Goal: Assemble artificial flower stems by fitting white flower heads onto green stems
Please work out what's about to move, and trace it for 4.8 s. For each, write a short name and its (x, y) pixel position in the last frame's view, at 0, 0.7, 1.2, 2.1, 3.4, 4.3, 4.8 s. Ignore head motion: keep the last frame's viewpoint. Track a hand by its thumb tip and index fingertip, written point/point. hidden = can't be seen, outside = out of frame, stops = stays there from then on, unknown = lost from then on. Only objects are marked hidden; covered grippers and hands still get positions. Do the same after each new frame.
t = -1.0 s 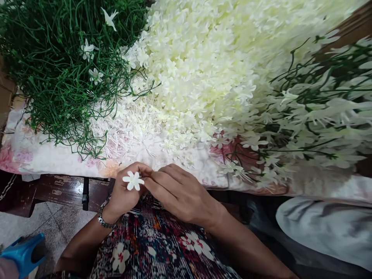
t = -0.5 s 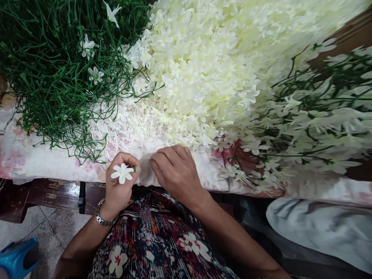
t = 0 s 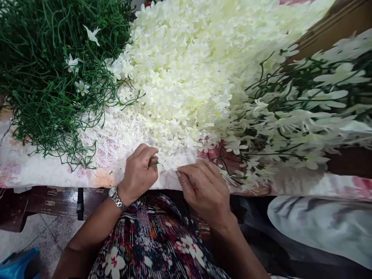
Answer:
green stem with white flower: (154, 163) (127, 159) (120, 171) (121, 177) (137, 187) stops
white flower head: (163, 162) (152, 165) (146, 174) (142, 178) (148, 176) (148, 176) (150, 178)
left hand: (149, 163)/(163, 157) (149, 162)/(147, 162) (146, 175)/(144, 170) (143, 176)/(141, 177) (141, 183)/(151, 176) stops
right hand: (180, 175)/(178, 174) (171, 175)/(169, 174) (152, 177)/(152, 178) (146, 184)/(141, 169) (153, 177)/(149, 177) (155, 178)/(150, 178) (156, 180)/(152, 179)

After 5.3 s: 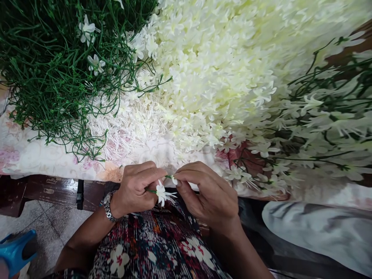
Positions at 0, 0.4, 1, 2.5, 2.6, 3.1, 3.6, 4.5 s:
green stem with white flower: (160, 192) (162, 189) (157, 182) (147, 178) (147, 179) (154, 184) (154, 177) (150, 174)
white flower head: (174, 181) (179, 179) (173, 178) (183, 178) (183, 179) (175, 180) (172, 175) (170, 171)
left hand: (159, 183)/(174, 177) (164, 183)/(174, 182) (170, 180)/(173, 181) (164, 174)/(171, 176) (164, 174)/(172, 175) (164, 178)/(174, 178) (160, 175)/(170, 175) (163, 176)/(168, 177)
right hand: (179, 182)/(175, 180) (178, 180)/(177, 178) (177, 182)/(174, 179) (184, 179)/(181, 178) (185, 182)/(180, 181) (180, 179)/(177, 181) (177, 174)/(173, 177) (173, 178)/(170, 166)

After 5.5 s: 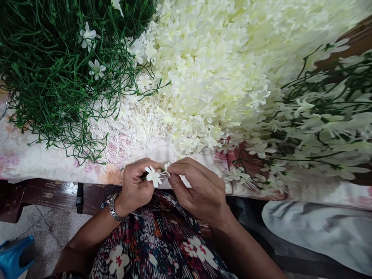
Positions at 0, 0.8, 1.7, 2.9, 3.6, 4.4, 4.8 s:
green stem with white flower: (153, 176) (148, 176) (149, 179) (161, 179) (260, 207) hidden hidden
white flower head: (166, 169) (170, 174) (170, 177) (169, 169) hidden hidden hidden
left hand: (159, 174)/(163, 176) (163, 173)/(167, 177) (165, 177)/(168, 180) (164, 177)/(170, 181) (193, 197)/(198, 156) (103, 159)/(110, 150) (120, 166)/(123, 166)
right hand: (172, 176)/(168, 175) (179, 182)/(173, 176) (179, 184)/(172, 179) (177, 175)/(170, 176) (279, 187)/(295, 180) (258, 221)/(254, 213) (151, 167)/(140, 162)

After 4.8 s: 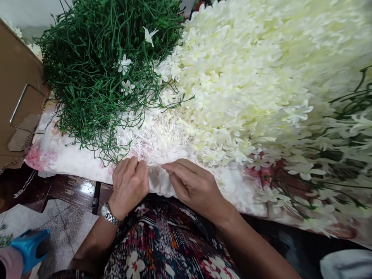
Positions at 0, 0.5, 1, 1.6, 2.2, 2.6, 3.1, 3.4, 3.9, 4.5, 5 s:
forked green stem: hidden hidden hidden (116, 143) (135, 157) (153, 159) (152, 152) (153, 154) (151, 157) (176, 172) (168, 180)
left hand: (142, 169)/(144, 171) (141, 171)/(143, 175) (155, 168)/(155, 167) (127, 155)/(130, 157) (151, 176)/(155, 171) (129, 162)/(132, 161) (130, 168)/(137, 165) (124, 160)/(129, 158) (132, 158)/(134, 158) (150, 163)/(151, 152) (177, 184)/(185, 189)
right hand: (173, 174)/(162, 168) (166, 167)/(163, 172) (230, 177)/(225, 179) (184, 169)/(177, 167) (165, 174)/(158, 170) (183, 163)/(179, 164) (175, 161)/(171, 159) (182, 160)/(178, 162) (175, 166)/(172, 168) (210, 187)/(206, 187) (218, 193)/(214, 180)

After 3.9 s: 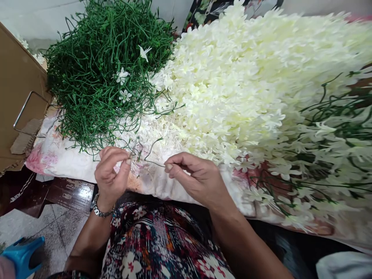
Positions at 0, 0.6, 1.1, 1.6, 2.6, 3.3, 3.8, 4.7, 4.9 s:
forked green stem: (146, 159) (170, 173) (162, 181) (157, 173) (137, 171) (157, 190) (157, 194) (145, 176) (143, 177)
white flower head: hidden hidden hidden hidden (155, 169) (167, 176) (168, 178) (164, 181) (164, 182)
left hand: (129, 159)/(131, 160) (145, 164)/(147, 154) (170, 185)/(178, 189) (171, 176)/(175, 176) (150, 171)/(150, 176) (162, 183)/(169, 180) (162, 185)/(170, 184) (165, 181)/(164, 180) (164, 183)/(162, 180)
right hand: (169, 167)/(166, 169) (199, 186)/(196, 186) (207, 192)/(203, 180) (219, 182)/(215, 182) (175, 168)/(172, 172) (175, 177)/(171, 180) (176, 180)/(172, 184) (173, 188)/(167, 182) (174, 188)/(167, 184)

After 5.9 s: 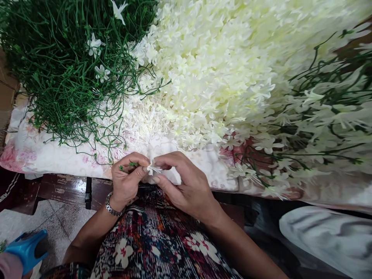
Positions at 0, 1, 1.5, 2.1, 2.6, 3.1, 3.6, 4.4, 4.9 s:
forked green stem: (129, 166) (149, 175) (150, 179) (148, 175) (146, 173) (148, 174) (141, 174) (152, 177) (154, 179)
white flower head: (152, 168) (163, 170) (160, 170) (160, 170) (158, 167) (156, 167) (156, 168) (165, 169) (164, 167)
left hand: (150, 168)/(149, 168) (152, 175)/(165, 164) (151, 175)/(155, 184) (153, 173)/(148, 185) (153, 172)/(150, 184) (152, 172)/(145, 181) (152, 169)/(154, 177) (157, 172)/(161, 176) (153, 173)/(157, 181)
right hand: (155, 177)/(154, 162) (171, 175)/(166, 176) (168, 173)/(164, 173) (169, 172)/(165, 174) (164, 170)/(162, 172) (163, 168)/(162, 172) (163, 175)/(159, 163) (171, 171)/(168, 171) (170, 168)/(166, 170)

